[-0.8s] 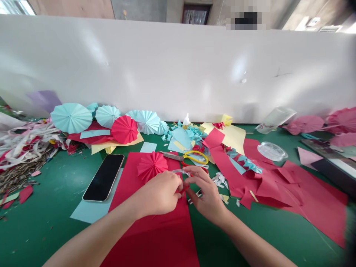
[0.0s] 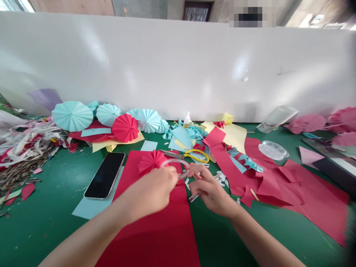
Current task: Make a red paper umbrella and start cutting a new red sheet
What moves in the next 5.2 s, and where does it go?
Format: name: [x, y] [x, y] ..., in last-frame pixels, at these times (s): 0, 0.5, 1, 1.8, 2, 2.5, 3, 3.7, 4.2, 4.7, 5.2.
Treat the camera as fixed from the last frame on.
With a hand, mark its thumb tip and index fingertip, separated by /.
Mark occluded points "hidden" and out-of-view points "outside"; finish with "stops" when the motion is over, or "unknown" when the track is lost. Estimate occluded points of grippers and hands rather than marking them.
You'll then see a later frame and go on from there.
thin red paper stick: hidden [180, 177] [178, 181] [186, 181] [187, 183] [189, 182] [190, 183] [191, 185] [190, 185] [191, 185] [191, 197]
white tape roll: [175, 168] [198, 156] [211, 157] stops
left hand: [170, 190]/[176, 197] [178, 174]/[180, 180] [181, 167]/[181, 167] [187, 171]/[186, 171] [188, 172]/[188, 171] [189, 173]/[189, 170] [190, 173]/[190, 171] [192, 172]/[190, 170] [190, 175]/[191, 171] [190, 169]/[189, 167] [191, 174]/[188, 173]
right hand: [196, 185]/[193, 196] [199, 176]/[200, 163] [199, 170]/[195, 167] [191, 180]/[198, 172] [191, 179]/[197, 172] [194, 171]/[202, 166] [194, 170]/[201, 166] [200, 173]/[205, 177] [196, 174]/[194, 176] [203, 163]/[206, 167] [196, 179]/[194, 174]

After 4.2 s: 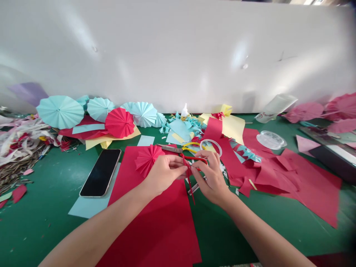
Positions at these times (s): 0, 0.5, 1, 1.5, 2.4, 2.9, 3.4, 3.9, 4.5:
thin red paper stick: [189, 179] [188, 179] [189, 191] [187, 195] [183, 195] [183, 195] [182, 186] [180, 177] [179, 160]
left hand: [189, 168]/[189, 165] [188, 163]/[186, 161] [189, 168]/[186, 167] [191, 171]/[187, 170] [191, 175]/[186, 171] [192, 179]/[187, 175] [187, 173]/[187, 167] [184, 161]/[181, 162] [180, 155]/[175, 155]
right hand: [194, 168]/[192, 169] [201, 156]/[204, 160] [194, 172]/[192, 167] [194, 173]/[192, 175] [195, 173]/[193, 173] [191, 181]/[188, 180] [198, 161]/[195, 164] [196, 162]/[194, 165] [186, 174]/[184, 176]

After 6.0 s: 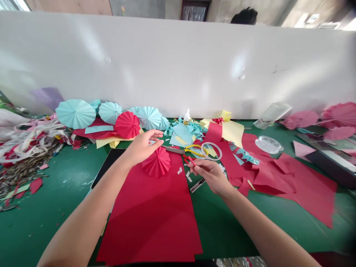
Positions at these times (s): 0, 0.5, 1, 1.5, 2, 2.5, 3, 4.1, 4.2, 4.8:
red pleated paper canopy: [156, 161] [156, 163] [163, 144] [160, 138] [157, 128] [153, 127] [153, 124] [159, 130] [159, 130] [162, 132]
thin red paper stick: [192, 163] [179, 177] [168, 188] stops
red and yellow scissors: [186, 151] [186, 151] [186, 151] [194, 143] [201, 135] [222, 128] [192, 150] [188, 156] stops
left hand: [164, 140]/[164, 135] [165, 161]/[162, 149] [164, 136]/[162, 133] [154, 127]/[156, 128] [147, 124]/[149, 124] [147, 125]/[147, 122] [142, 126]/[144, 118] [150, 133]/[152, 120] [150, 133]/[152, 120] [154, 134]/[155, 123]
right hand: [194, 166]/[189, 167] [183, 176]/[175, 173] [196, 154]/[191, 150] unknown

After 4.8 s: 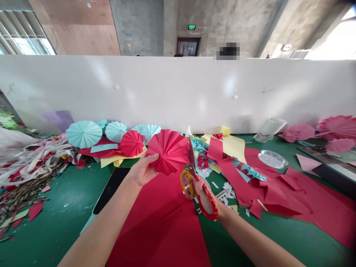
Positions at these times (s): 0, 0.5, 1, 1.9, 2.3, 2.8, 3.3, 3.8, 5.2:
red pleated paper canopy: [167, 152] [167, 151] [166, 150] [158, 149] [149, 151] [150, 152] [159, 154] stops
red and yellow scissors: [194, 174] [194, 174] [193, 174] [191, 178] [187, 179] [186, 179] [190, 176] [190, 174] hidden
left hand: [160, 154]/[160, 142] [159, 154]/[159, 141] [158, 154]/[158, 142] [149, 149]/[150, 144] [141, 150]/[142, 146] [141, 150]/[142, 147] [151, 153]/[151, 148] stops
right hand: [198, 180]/[186, 187] [199, 182]/[188, 188] [199, 183]/[189, 189] [191, 185]/[190, 192] [187, 187]/[194, 197] [189, 187]/[186, 194] [197, 184]/[190, 191] [195, 184]/[187, 188] unknown

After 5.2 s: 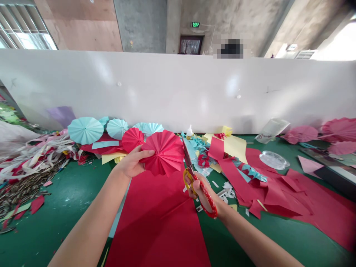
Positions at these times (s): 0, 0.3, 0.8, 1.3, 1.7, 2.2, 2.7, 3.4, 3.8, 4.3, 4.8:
red pleated paper canopy: [162, 153] [163, 153] [162, 152] [161, 152] [159, 151] [159, 149] [159, 152] [192, 172] [192, 174] [196, 176] [197, 176]
red and yellow scissors: hidden [191, 172] [192, 173] [191, 174] [190, 174] [198, 167] [195, 168] [199, 173] stops
left hand: [155, 151]/[155, 148] [155, 151]/[155, 147] [155, 151]/[155, 147] [154, 152]/[154, 147] [152, 151]/[152, 147] [152, 143]/[153, 143] [154, 147]/[155, 144] [191, 186]/[196, 162] [191, 186]/[199, 166] [195, 195]/[204, 167] [193, 195]/[202, 172]

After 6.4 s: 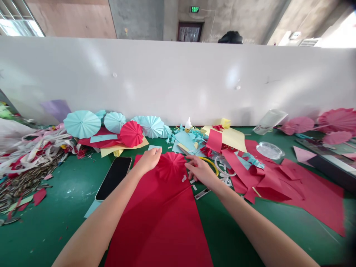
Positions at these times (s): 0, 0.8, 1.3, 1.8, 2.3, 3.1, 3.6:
thin red paper stick: [174, 195] [174, 198] [174, 184] [175, 187] [176, 191] hidden hidden
wide red paper strip: [239, 168] [239, 168] [239, 168] [239, 168] [242, 172] [204, 160] [173, 193]
right hand: [186, 163]/[185, 157] [185, 192]/[184, 194] [182, 180]/[178, 183] [182, 171]/[180, 177] [212, 155]/[211, 154] [210, 152]/[211, 137] [185, 168]/[191, 169]

